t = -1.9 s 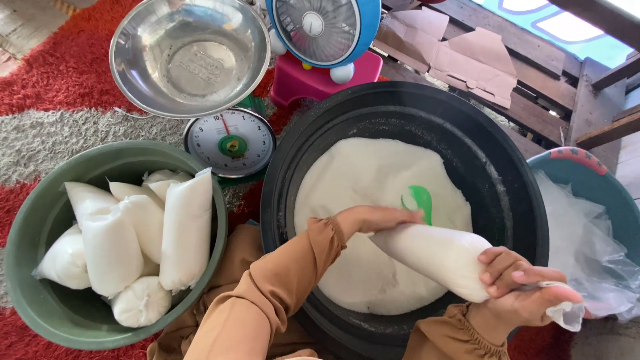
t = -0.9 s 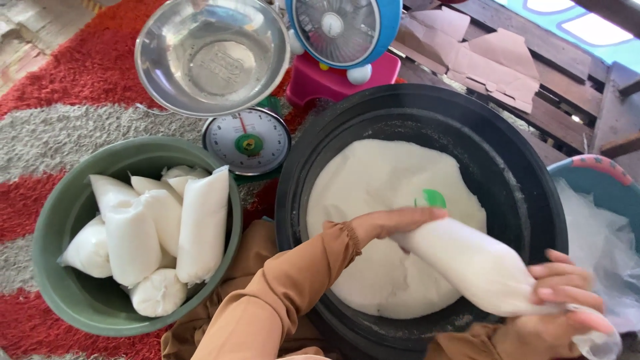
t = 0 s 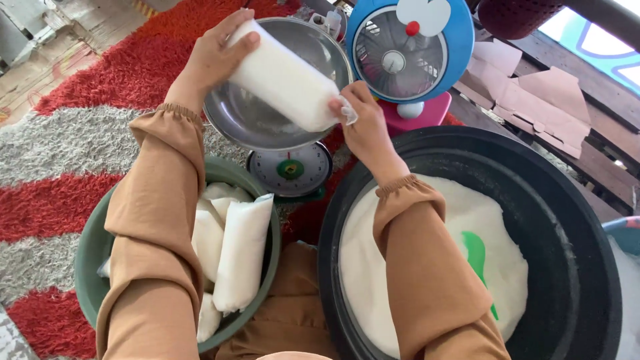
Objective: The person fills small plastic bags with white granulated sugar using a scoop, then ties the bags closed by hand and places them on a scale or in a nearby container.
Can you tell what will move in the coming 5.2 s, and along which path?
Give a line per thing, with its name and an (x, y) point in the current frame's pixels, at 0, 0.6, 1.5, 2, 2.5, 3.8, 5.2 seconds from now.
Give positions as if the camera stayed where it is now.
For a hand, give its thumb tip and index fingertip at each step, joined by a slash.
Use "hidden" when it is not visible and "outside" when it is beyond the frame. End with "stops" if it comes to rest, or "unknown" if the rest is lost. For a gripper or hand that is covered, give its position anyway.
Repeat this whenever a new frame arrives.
clear plastic bag of white sugar: (285, 78) (289, 97) (277, 92) (277, 92) (277, 92) (373, 118) (456, 271)
left hand: (253, 37)/(252, 15) (270, 62)/(273, 39) (410, 230)/(413, 226) (441, 238)/(428, 232) (367, 179)/(367, 169) (258, 149)/(235, 149) (469, 265)/(452, 261)
right hand: (335, 102)/(340, 109) (380, 177)/(384, 152) (449, 275)/(452, 260) (463, 268)/(467, 264) (397, 214)/(409, 186) (541, 134)/(550, 111) (509, 280)/(509, 249)

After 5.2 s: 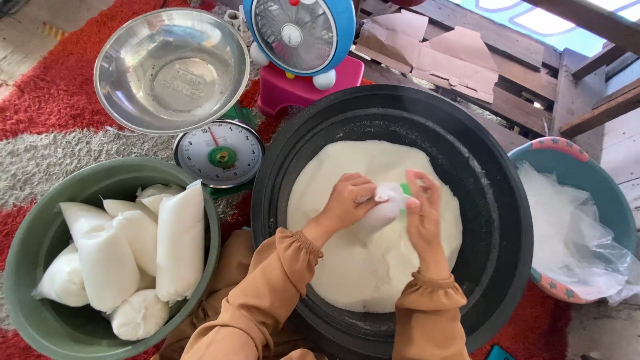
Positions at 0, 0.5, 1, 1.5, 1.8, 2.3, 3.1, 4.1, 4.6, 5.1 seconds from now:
left hand: (385, 200)/(371, 201) (386, 199)/(369, 200) (387, 197)/(374, 194) (376, 181)/(360, 187) (376, 179)/(363, 190) (374, 179)/(367, 187) (376, 190)/(376, 190) (391, 197)/(391, 192) (387, 194)/(386, 192) (387, 193)/(387, 191)
right hand: (410, 199)/(408, 174) (408, 201)/(410, 197) (401, 208)/(407, 193) (418, 200)/(418, 199) (409, 205)/(410, 206) (413, 204)/(406, 199) (400, 212)/(401, 215) (401, 206)/(408, 206) (409, 215)/(430, 188) (397, 210)/(414, 190)

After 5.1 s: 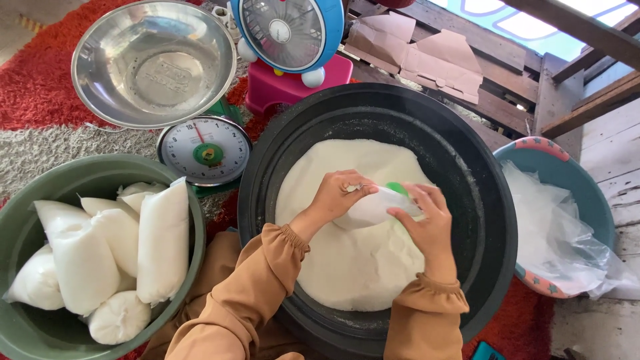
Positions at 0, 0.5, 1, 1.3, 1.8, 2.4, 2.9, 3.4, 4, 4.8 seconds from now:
left hand: (377, 188)/(376, 187) (374, 186)/(372, 185) (389, 213)/(385, 199) (377, 196)/(367, 196) (375, 195)/(365, 197) (373, 190)/(366, 197) (378, 205)/(371, 199) (376, 196)/(369, 200) (374, 206)/(370, 202) (378, 213)/(375, 200)
right hand: (387, 206)/(403, 186) (393, 201)/(392, 206) (403, 195)/(395, 207) (396, 194)/(393, 197) (392, 206)/(396, 214) (383, 210)/(385, 209) (394, 197)/(390, 209) (382, 206)/(384, 207) stops

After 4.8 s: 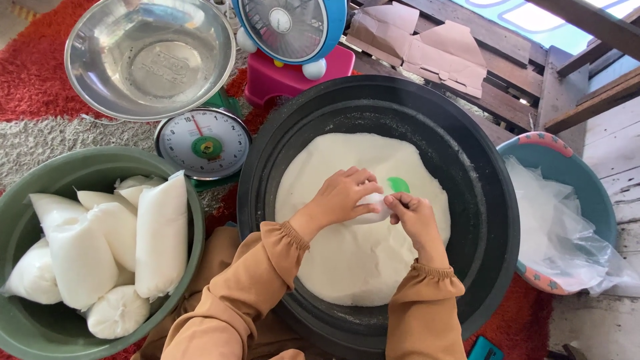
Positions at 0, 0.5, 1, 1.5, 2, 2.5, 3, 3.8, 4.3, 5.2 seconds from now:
left hand: (380, 207)/(376, 193) (373, 196)/(369, 198) (350, 201)/(362, 201) (363, 190)/(366, 185) (362, 191)/(366, 187) (357, 188)/(356, 191) (370, 188)/(373, 198) (370, 202)/(368, 188) (369, 199)/(372, 181) (369, 205)/(361, 199)
right hand: (388, 197)/(384, 203) (377, 214)/(376, 194) (377, 203)/(377, 201) (382, 199)/(394, 203) (365, 209)/(376, 232) (368, 197)/(371, 214) (374, 198)/(375, 200) (371, 198)/(371, 192) (374, 198)/(376, 194) (372, 202)/(370, 195)

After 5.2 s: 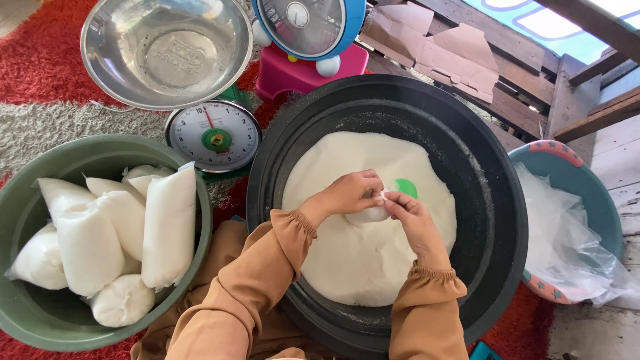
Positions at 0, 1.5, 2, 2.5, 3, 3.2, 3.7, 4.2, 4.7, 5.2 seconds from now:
left hand: (380, 204)/(372, 198) (378, 204)/(367, 200) (374, 208)/(364, 207) (386, 209)/(374, 207) (383, 211)/(374, 209) (383, 214)/(374, 212) (385, 201)/(387, 195) (382, 197)/(381, 187) (390, 198)/(390, 188) (384, 196)/(383, 188)
right hand: (383, 202)/(381, 195) (391, 189)/(389, 188) (392, 184)/(391, 186) (390, 193)/(387, 184) (393, 185)/(392, 189) (393, 185)/(391, 187) (392, 188)/(392, 187) (381, 201)/(381, 198) (392, 192)/(396, 190) (389, 197)/(387, 195)

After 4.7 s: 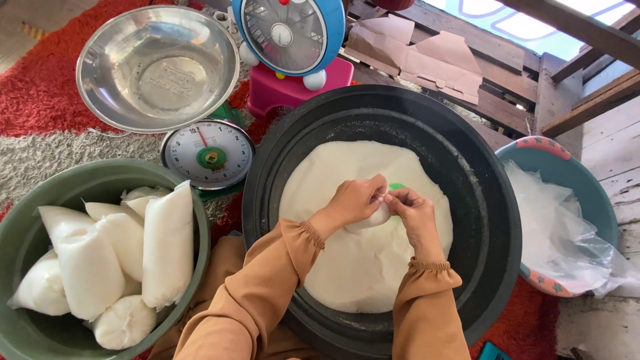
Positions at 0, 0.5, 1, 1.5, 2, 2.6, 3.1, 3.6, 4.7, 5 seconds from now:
clear plastic bag of white sugar: (370, 214) (370, 214) (367, 214) (367, 213) (367, 211) (384, 202) (359, 177) (391, 218) (385, 199) (378, 195)
left hand: (381, 202)/(381, 192) (375, 201)/(374, 193) (377, 214)/(369, 201) (374, 207)/(366, 204) (368, 202)/(362, 202) (361, 168)/(353, 162) (356, 156)/(375, 172) (404, 231)/(400, 173) (385, 221)/(384, 172) (378, 217)/(382, 171)
right hand: (382, 196)/(386, 194) (381, 202)/(379, 200) (382, 199)/(376, 199) (380, 204)/(385, 192) (387, 202)/(391, 193) (381, 209)/(407, 181) (348, 229)/(361, 189) (444, 206)/(440, 171) (404, 198)/(412, 191) (382, 198)/(383, 187)

